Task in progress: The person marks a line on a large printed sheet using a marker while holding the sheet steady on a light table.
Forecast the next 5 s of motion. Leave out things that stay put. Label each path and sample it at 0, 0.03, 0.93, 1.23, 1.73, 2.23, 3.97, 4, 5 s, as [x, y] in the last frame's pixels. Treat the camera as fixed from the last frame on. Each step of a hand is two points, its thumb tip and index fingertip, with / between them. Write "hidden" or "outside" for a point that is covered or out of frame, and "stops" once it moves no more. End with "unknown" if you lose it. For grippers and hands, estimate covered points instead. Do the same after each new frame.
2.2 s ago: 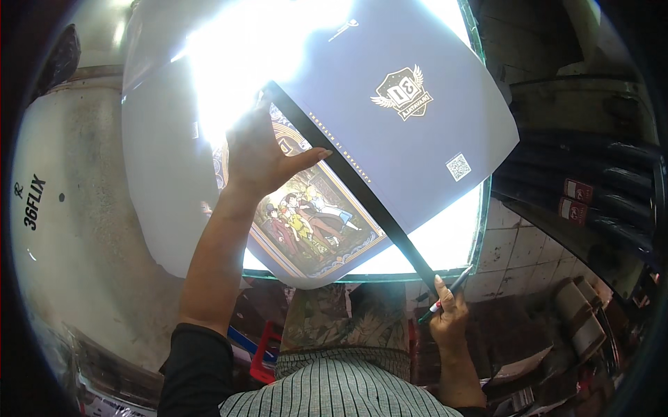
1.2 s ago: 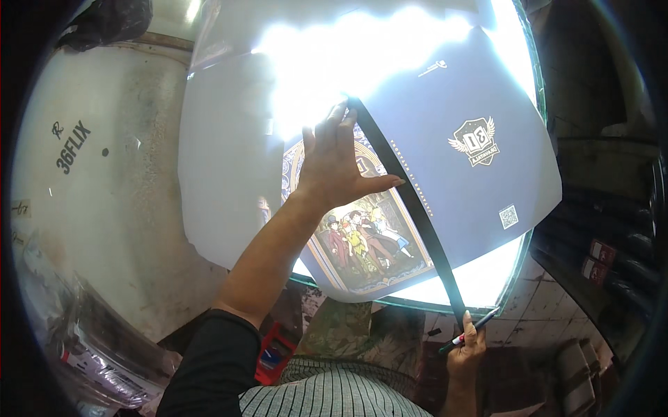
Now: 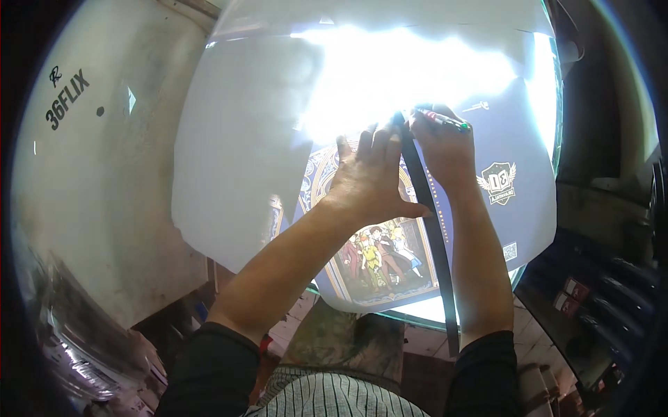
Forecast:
long black ruler: [433, 224] [433, 224] [430, 242] [435, 253] [442, 222] hidden [450, 203] [449, 204] [451, 209]
green marker pen: [443, 119] [442, 119] [492, 309] [488, 366] [455, 357] hidden [449, 333] [449, 334] [440, 337]
large blue printed sheet: [428, 203] [428, 203] [428, 203] [440, 212] [440, 202] outside [446, 32] stops
large blue printed sheet: [235, 151] [235, 151] [235, 151] [235, 151] [235, 151] [235, 151] [376, 193] [375, 194] [368, 202]
left hand: [421, 207]/[394, 117] [421, 207]/[394, 117] [418, 208]/[384, 121] [419, 203]/[380, 122] [423, 148]/[413, 113] [380, 10]/outside [434, 128]/[435, 87] [435, 129]/[435, 87] [441, 146]/[440, 92]
right hand: [410, 119]/[412, 117] [412, 119]/[414, 117] [462, 292]/[467, 294] [480, 353]/[491, 348] [451, 342]/[458, 346] [467, 339]/[471, 340] [428, 320]/[446, 312] [428, 320]/[447, 312] [432, 330]/[442, 315]

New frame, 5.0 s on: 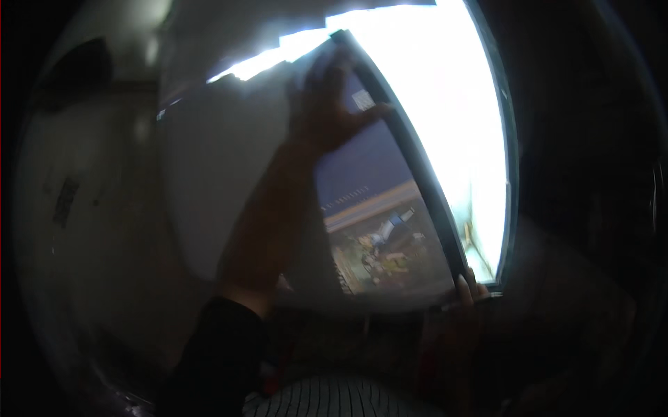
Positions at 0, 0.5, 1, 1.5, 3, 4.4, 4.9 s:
long black ruler: [417, 158] [422, 180] [417, 184] [417, 183] [422, 146] [417, 167] [419, 134]
green marker pen: [470, 300] [481, 319] [479, 319] [480, 317] [553, 262] [534, 323] [514, 238]
large blue printed sheet: [324, 188] [329, 196] [321, 193] [321, 193] [321, 193] [321, 193] [313, 200]
left hand: [381, 103]/[351, 54] [368, 92]/[342, 39] [363, 93]/[337, 40] [364, 95]/[338, 38] [382, 112]/[330, 41] [365, 90]/[317, 27] [321, 210]/[267, 183]
right hand: [459, 296]/[463, 276] [456, 308]/[467, 296] [452, 312]/[466, 298] [453, 311]/[467, 297] [533, 270]/[528, 204] [514, 306]/[522, 295] [481, 229]/[524, 206]

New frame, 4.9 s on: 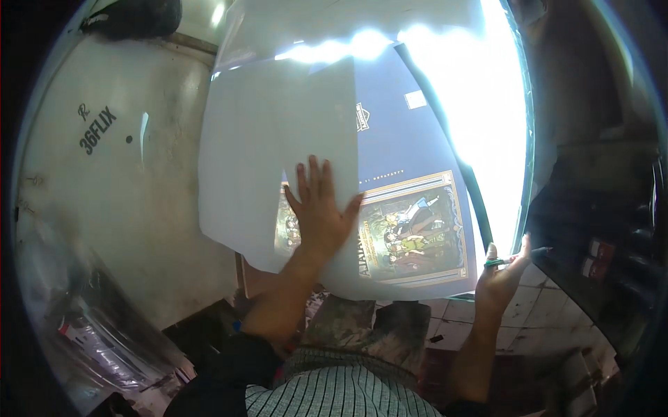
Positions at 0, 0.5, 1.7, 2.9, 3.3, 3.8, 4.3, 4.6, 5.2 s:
long black ruler: [456, 154] [479, 152] [510, 187] [436, 184] [437, 182] [443, 184] [441, 193] [432, 195] [441, 193]
green marker pen: [515, 257] [515, 264] [506, 321] [470, 311] stops
large blue printed sheet: [360, 182] [386, 183] [429, 166] [433, 165] [437, 168] stops
left hand: [363, 194]/[322, 159] [407, 218]/[387, 168] [410, 193]/[410, 144] [416, 138]/[398, 100] [419, 140]/[399, 97] [422, 142]/[402, 95] [423, 153]/[405, 90] unknown
right hand: [489, 244]/[528, 233] [498, 249]/[519, 248] [493, 302]/[513, 299] [457, 309]/[467, 291] [466, 315]/[467, 295] [467, 313]/[468, 296] [458, 318]/[464, 297] [460, 317]/[467, 296] [462, 314]/[467, 297]

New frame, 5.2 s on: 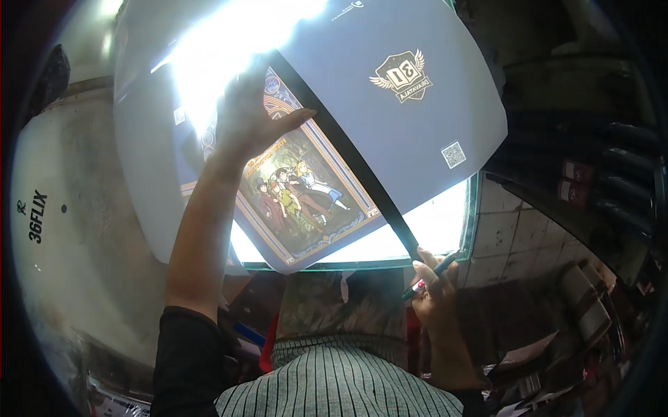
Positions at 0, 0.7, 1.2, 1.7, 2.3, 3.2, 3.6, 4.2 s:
green marker pen: [431, 275] [429, 276] [431, 276] [431, 275] [431, 275] [429, 276] [490, 256] [337, 35]
right hand: [420, 276]/[416, 262] [426, 273]/[419, 264] [425, 273]/[419, 266] [425, 273]/[419, 266] [425, 273]/[418, 266] [417, 272]/[416, 265] [477, 240]/[478, 225] [304, 35]/[309, 30]

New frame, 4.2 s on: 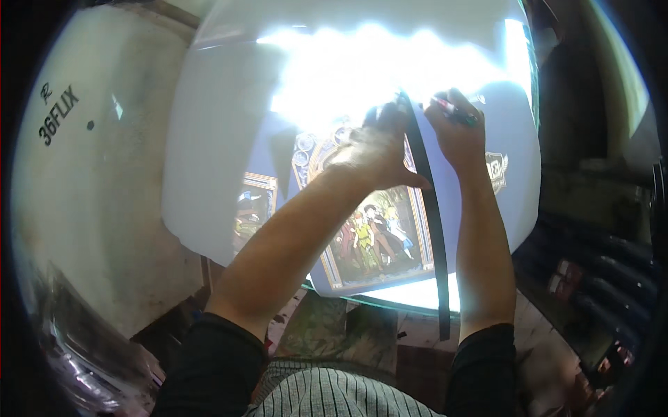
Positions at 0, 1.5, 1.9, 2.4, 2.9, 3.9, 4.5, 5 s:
long black ruler: [433, 212] [410, 218] [417, 211] [415, 210] [409, 206] [417, 224] [405, 219] [422, 226]
green marker pen: [453, 111] [438, 328] [443, 327] [442, 326] [442, 326] [442, 327] [442, 327] [478, 337]
left hand: [424, 181]/[399, 97] [397, 177]/[380, 106] [403, 181]/[384, 108] [403, 180]/[384, 109] unknown
right hand: [429, 97]/[432, 93] [423, 326]/[433, 311] [429, 327]/[440, 310] [430, 329]/[438, 311] [429, 328]/[438, 310] [428, 329]/[439, 310] [427, 326]/[440, 309] [473, 338]/[494, 321]

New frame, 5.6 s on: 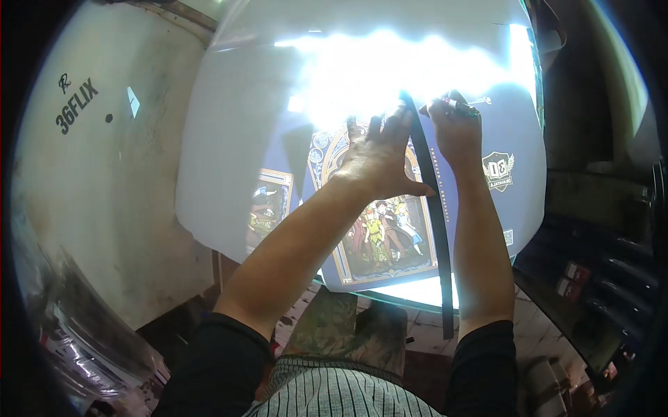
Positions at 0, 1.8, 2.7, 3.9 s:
long black ruler: [436, 211] [442, 191] [461, 208] [453, 200]
green marker pen: [459, 106] [477, 291] [478, 291] [458, 327]
large blue printed sheet: [430, 188] [383, 6] stops
large blue printed sheet: [245, 146] [245, 146] [376, 162] [351, 169]
left hand: [428, 192]/[406, 104] [364, 18]/outside [449, 179]/[442, 136] [419, 148]/[418, 109]
right hand: [427, 97]/[428, 95] [447, 275]/[493, 266] [451, 272]/[497, 267] [429, 311]/[455, 310]

